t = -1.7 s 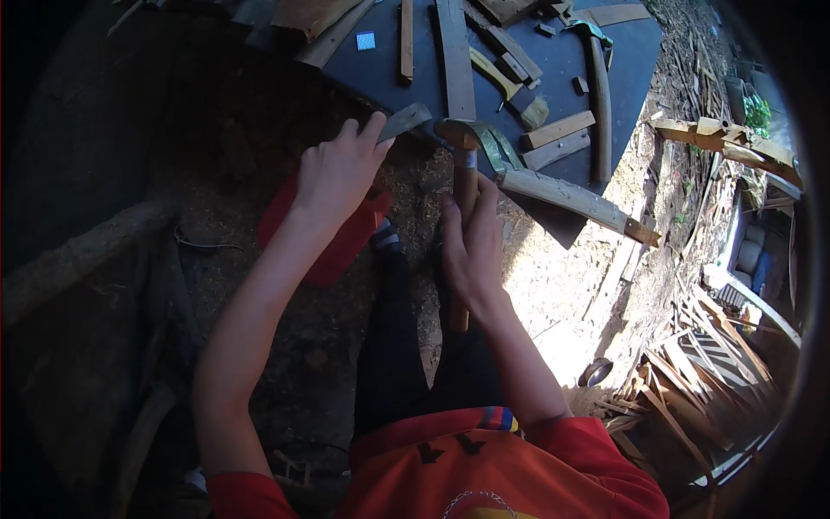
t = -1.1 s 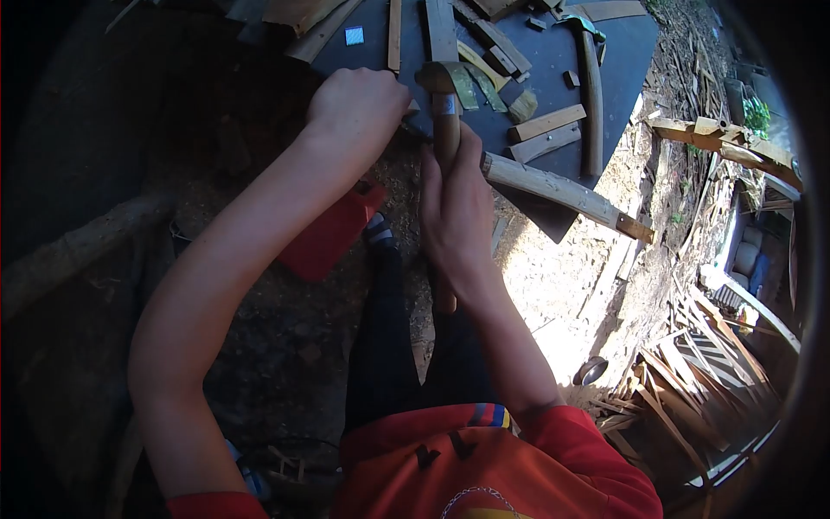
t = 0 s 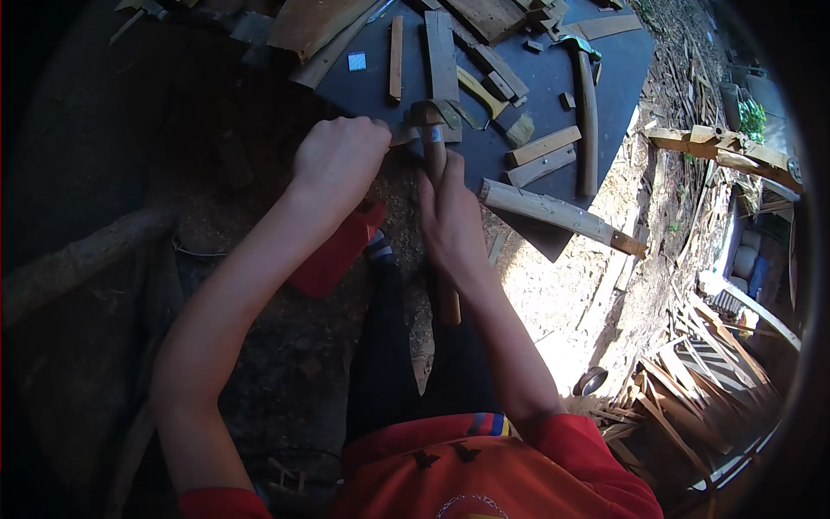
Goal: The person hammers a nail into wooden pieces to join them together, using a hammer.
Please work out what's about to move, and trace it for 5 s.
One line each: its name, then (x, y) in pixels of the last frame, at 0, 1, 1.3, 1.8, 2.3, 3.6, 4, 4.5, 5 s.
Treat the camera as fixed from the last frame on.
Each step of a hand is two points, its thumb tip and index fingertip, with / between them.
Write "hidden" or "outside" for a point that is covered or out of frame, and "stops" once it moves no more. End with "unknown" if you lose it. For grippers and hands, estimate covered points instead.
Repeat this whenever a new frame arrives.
claw hammer with light wooden handle and blue sticker: (437, 171) (464, 148) (470, 156) (450, 176) (438, 208) (452, 240) (467, 243) (533, 104) (532, 72)
dark tapered wooden wedge: (396, 135) (378, 144) (376, 147) (340, 177) (371, 196) (415, 129) (427, 119) stops
left hand: (383, 150)/(365, 139) (376, 157)/(359, 144) (373, 162)/(359, 144) (348, 183)/(329, 174) (378, 200)/(363, 195) (413, 148)/(401, 133) (411, 101)/(398, 89) (366, 66)/(344, 58) (376, 68)/(357, 64)
right hand: (421, 174)/(439, 153) (442, 157)/(467, 139) (435, 177)/(455, 158) (433, 191)/(448, 171) (430, 217)/(446, 195) (441, 251)/(456, 222) (452, 256)/(465, 227) (536, 127)/(532, 87) (537, 92)/(538, 63)

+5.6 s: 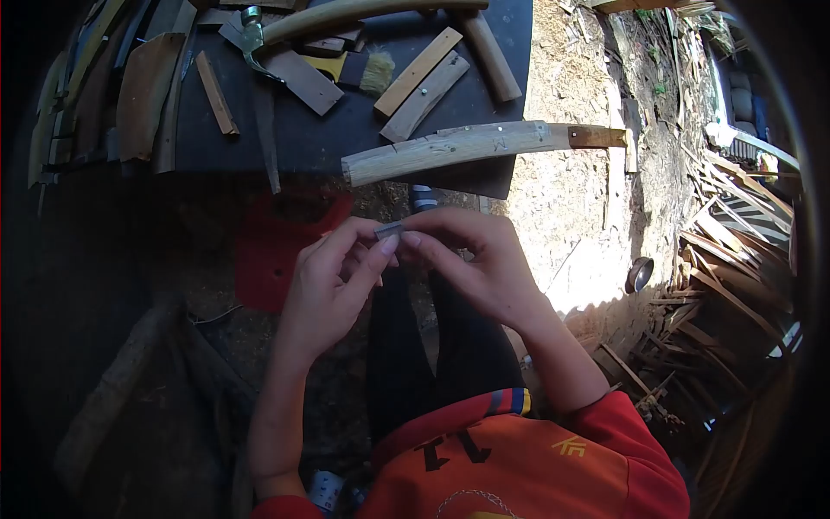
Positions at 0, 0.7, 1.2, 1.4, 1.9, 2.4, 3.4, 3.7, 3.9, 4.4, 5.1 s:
green-headed claw hammer with darker handle: (477, 29) (477, 29) (477, 29) (477, 29) (477, 29) (477, 29) outside outside outside (360, 26) (514, 224)
small silver strip of nails: (389, 230) (427, 234) (423, 228) (421, 225) (414, 222) (376, 229) (309, 192) (301, 199) (289, 183) (252, 149) (339, 224)
left hand: (390, 243)/(389, 244) (433, 249)/(431, 247) (429, 242)/(417, 240) (421, 239)/(410, 236) (414, 234)/(403, 234) (379, 240)/(373, 244) (307, 205)/(325, 186) (269, 203)/(288, 163) (273, 191)/(264, 153) (252, 164)/(241, 141) (340, 236)/(341, 219)
right hand: (414, 242)/(408, 228) (464, 260)/(449, 236) (440, 256)/(445, 236) (436, 255)/(441, 232) (427, 251)/(438, 228) (406, 255)/(405, 239) (476, 29)/(492, 25) (498, 0)/outside outside (413, 113)/(435, 68) (481, 273)/(504, 240)

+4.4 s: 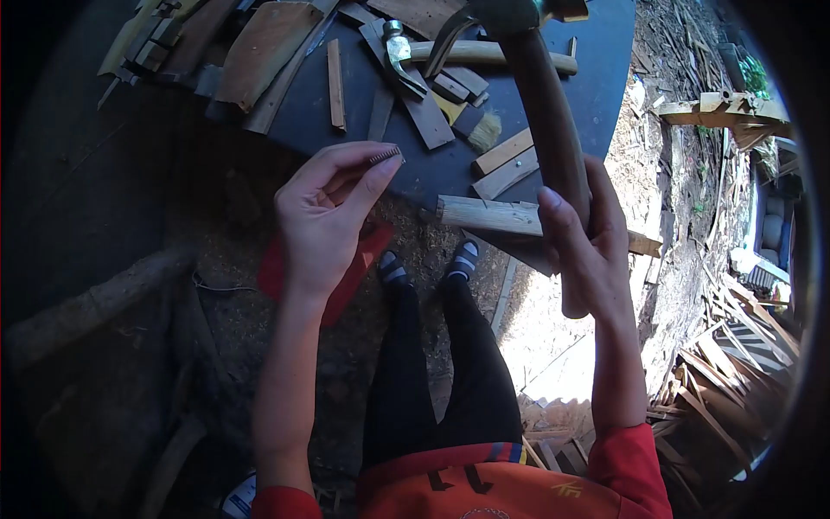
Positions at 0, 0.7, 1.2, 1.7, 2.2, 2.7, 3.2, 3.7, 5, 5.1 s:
green-headed claw hammer with darker handle: (547, 117) (561, 301) (578, 334) (583, 303) (587, 302) (588, 304) (585, 305) (587, 306) stops
small silver strip of nails: (385, 156) (426, 251) (558, 282) (554, 276) (552, 273) (552, 273) (551, 271) (552, 272) (559, 273) (563, 275)
left hand: (388, 169)/(385, 145) (425, 262)/(433, 248) (555, 287)/(561, 279) (551, 282)/(556, 271) (549, 283)/(554, 268) (549, 281)/(552, 269) (548, 281)/(553, 263) (548, 280)/(552, 264) (553, 277)/(562, 266) (556, 279)/(566, 269)
right hand: (543, 190)/(556, 158) (515, 334)/(543, 311) (557, 337)/(562, 330) (566, 318)/(575, 308) (564, 317)/(573, 307) (564, 318)/(574, 306) (563, 319)/(574, 303) (567, 319)/(575, 307) (573, 316)/(584, 299) (571, 315)/(581, 299)

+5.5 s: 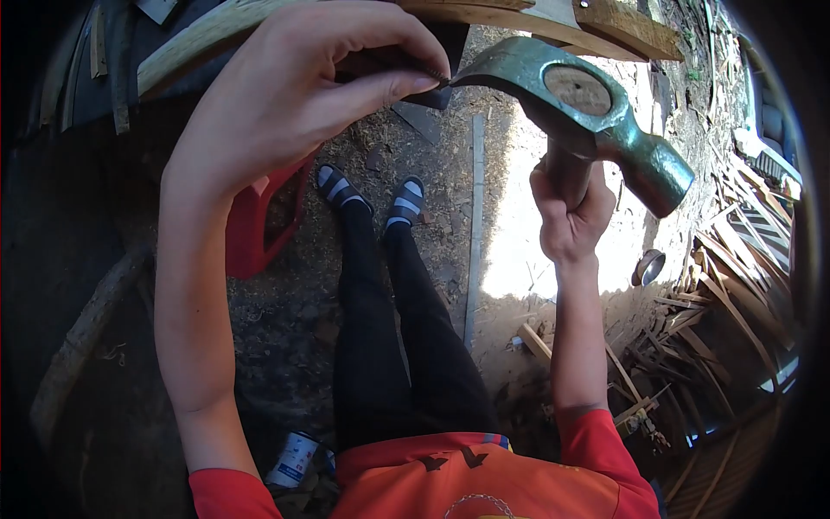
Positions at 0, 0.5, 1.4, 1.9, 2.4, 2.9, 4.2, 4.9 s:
green-headed claw hammer with darker handle: (571, 158) (575, 166) (580, 164) (580, 169) (563, 152) (591, 152) (534, 66) (508, 32)
small silver strip of nails: (434, 78) (430, 84) (430, 78) (435, 73) (429, 80) (436, 62) (179, 78) (144, 57)
left hand: (416, 89)/(438, 62) (417, 97)/(429, 74) (412, 90)/(429, 65) (416, 92)/(431, 62) (418, 91)/(429, 65) (424, 72)/(441, 48) (180, 90)/(182, 58) (143, 64)/(145, 43)
right hand: (523, 178)/(537, 145) (524, 183)/(539, 149) (531, 177)/(544, 149) (524, 179)/(537, 157) (526, 171)/(538, 149) (529, 175)/(543, 145) (415, 110)/(472, 94) (422, 81)/(472, 69)

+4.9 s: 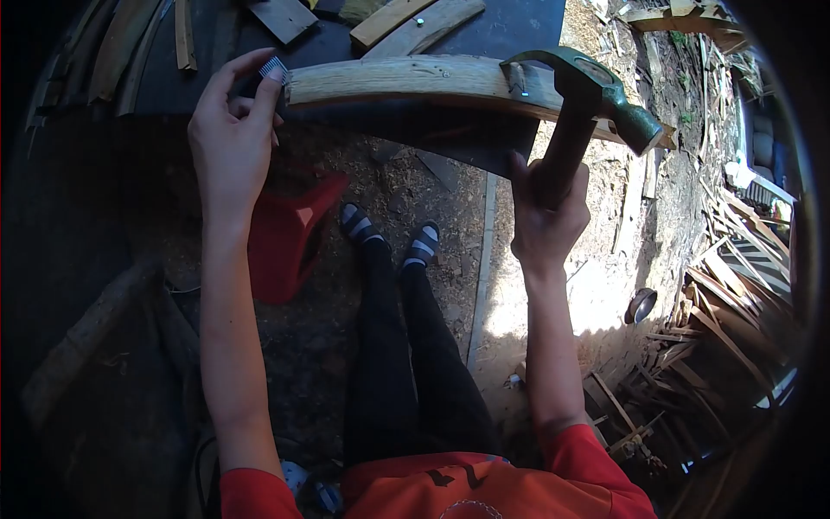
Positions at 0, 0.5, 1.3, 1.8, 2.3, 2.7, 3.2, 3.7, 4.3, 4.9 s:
green-headed claw hammer with darker handle: (571, 136) (591, 155) (586, 234) (624, 224) (615, 215) (605, 208) (631, 179) (633, 177) (618, 175) (619, 181)
single small nail: hidden (260, 84) (521, 250) (546, 247) (495, 76) (499, 76) (497, 80) stops
left hand: (275, 79)/(271, 56) (250, 117)/(232, 74) (525, 267)/(528, 240) (524, 258)/(546, 239) (476, 98)/(482, 71) (480, 94)/(493, 70) (492, 88)/(487, 52) (482, 96)/(444, 85) (486, 98)/(438, 95) (481, 99)/(442, 97)
right hand: (509, 162)/(544, 159) (533, 181)/(560, 176) (524, 257)/(537, 246) (545, 269)/(562, 250) (547, 251)/(567, 231) (542, 246)/(561, 228) (611, 237)/(608, 198) (607, 223)/(644, 151) (597, 219)/(636, 142) (597, 223)/(633, 146)

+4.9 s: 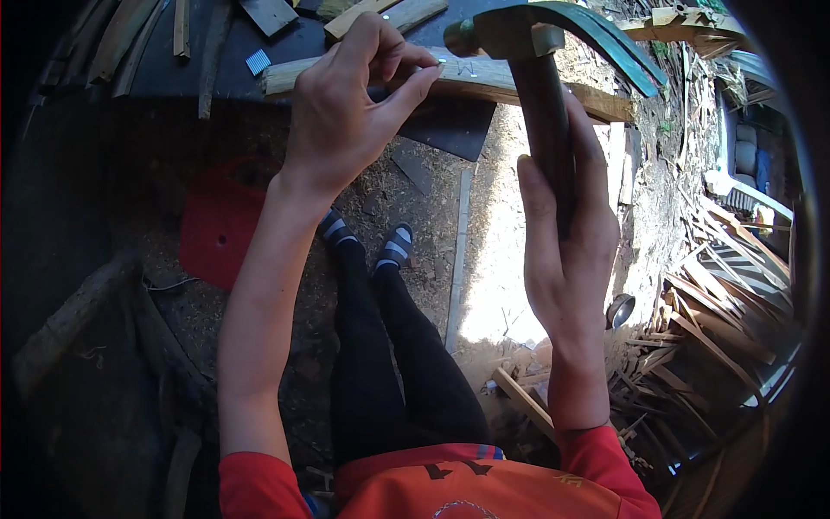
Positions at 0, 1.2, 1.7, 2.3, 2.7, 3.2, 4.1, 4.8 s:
green-headed claw hammer with darker handle: (547, 127) (524, 123) (556, 145) (558, 170) (548, 158) (531, 146) (548, 145) (523, 144)
single small nail: (440, 64) (441, 65) (447, 69) (447, 69) (447, 69) (461, 60) stops
long pale joined wood piece with brown end: (459, 74) (459, 74) (459, 74) (465, 75) (484, 73) (477, 76) stops
left hand: (427, 75)/(389, 71) (434, 75)/(398, 68) (402, 89)/(392, 13) (384, 91)/(382, 37) (417, 77)/(438, 50) (443, 70)/(447, 53) (437, 71)/(444, 56) (445, 71)/(448, 56)
right hand: (530, 167)/(559, 97) (515, 168)/(541, 94) (538, 186)/(567, 139) (540, 208)/(562, 156) (535, 181)/(552, 148) (516, 169)/(538, 138) (519, 183)/(550, 135) (506, 184)/(537, 130)

